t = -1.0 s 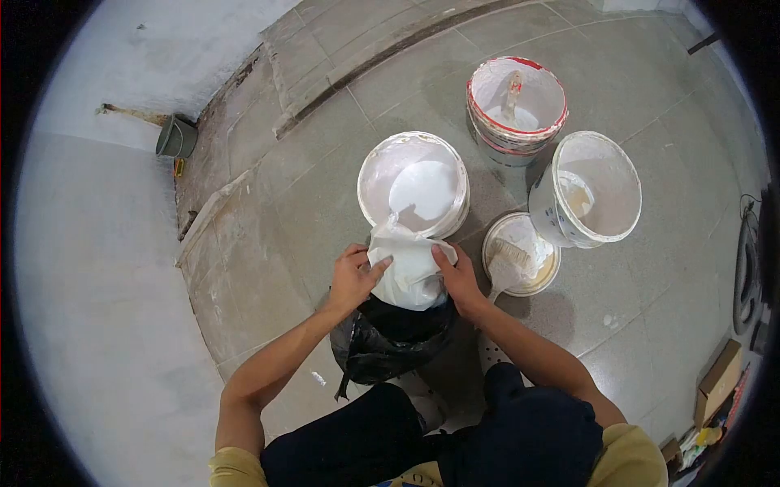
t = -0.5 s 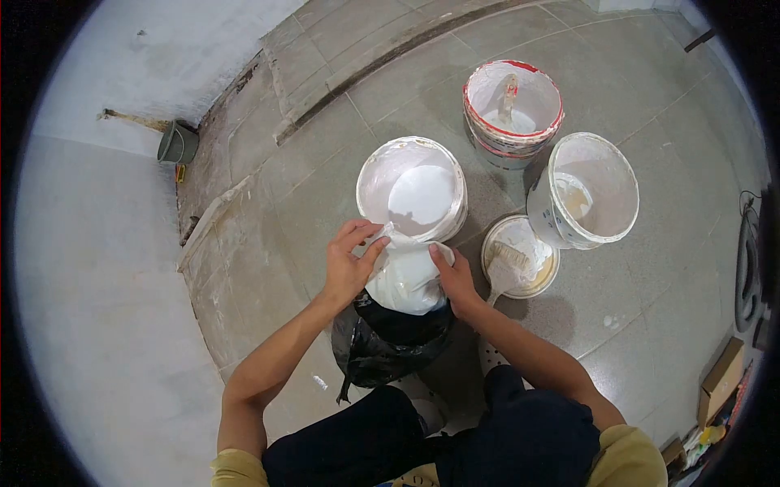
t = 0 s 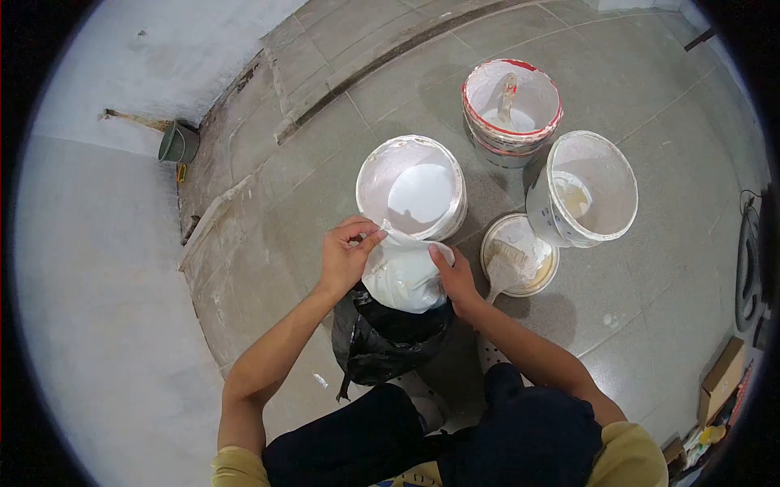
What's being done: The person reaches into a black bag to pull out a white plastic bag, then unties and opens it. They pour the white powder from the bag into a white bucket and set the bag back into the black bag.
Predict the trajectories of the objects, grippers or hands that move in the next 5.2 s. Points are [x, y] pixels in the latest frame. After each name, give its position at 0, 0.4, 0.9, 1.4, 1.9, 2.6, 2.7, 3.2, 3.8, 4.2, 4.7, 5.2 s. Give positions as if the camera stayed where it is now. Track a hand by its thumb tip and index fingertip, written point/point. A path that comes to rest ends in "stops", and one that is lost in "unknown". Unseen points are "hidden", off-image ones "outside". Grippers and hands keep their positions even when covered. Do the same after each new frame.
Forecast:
white plastic bag: [406, 273] [408, 275] [400, 279] [372, 301] [361, 342] [348, 358] [342, 360] [373, 333] [380, 321] [378, 325] [347, 322] [347, 322]
black plastic bag: [390, 337] [390, 337] [390, 337] [390, 332] [401, 322] [373, 331] [347, 333] [379, 312] [388, 312] [401, 310] stops
left hand: [382, 234]/[380, 230] [379, 245]/[378, 241] [367, 253]/[367, 255] [336, 317]/[338, 315] [329, 381]/[330, 375] [331, 382]/[333, 378] [327, 375]/[329, 370] [355, 325]/[352, 319] [380, 331]/[368, 319] [390, 328]/[374, 312] [325, 319]/[295, 298] [247, 289]/[212, 248]
right hand: [432, 245]/[433, 247] [434, 258]/[443, 244] [436, 279]/[432, 261] [441, 298]/[449, 275] [428, 277]/[431, 269] [332, 288]/[339, 285] [299, 292]/[305, 290] [372, 286]/[375, 276] [387, 291]/[379, 261] [419, 351]/[406, 334] [397, 341]/[389, 309] [391, 345]/[383, 309]

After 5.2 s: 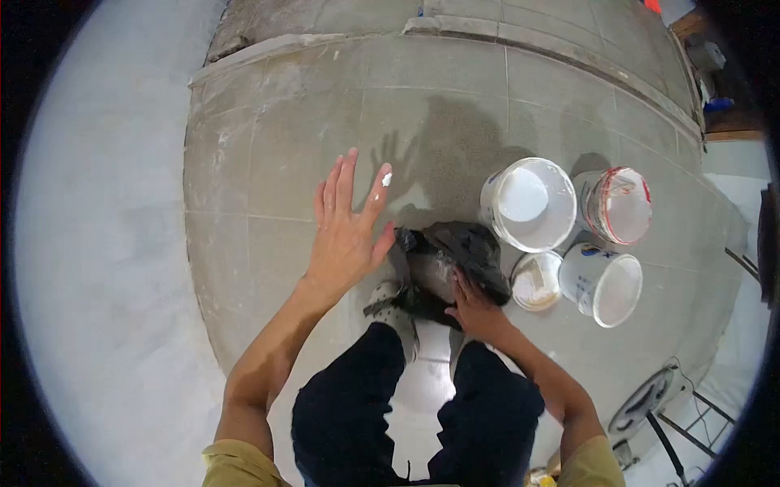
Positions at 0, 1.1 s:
left hand: [387, 223]/[388, 167] [98, 413]/[88, 388]

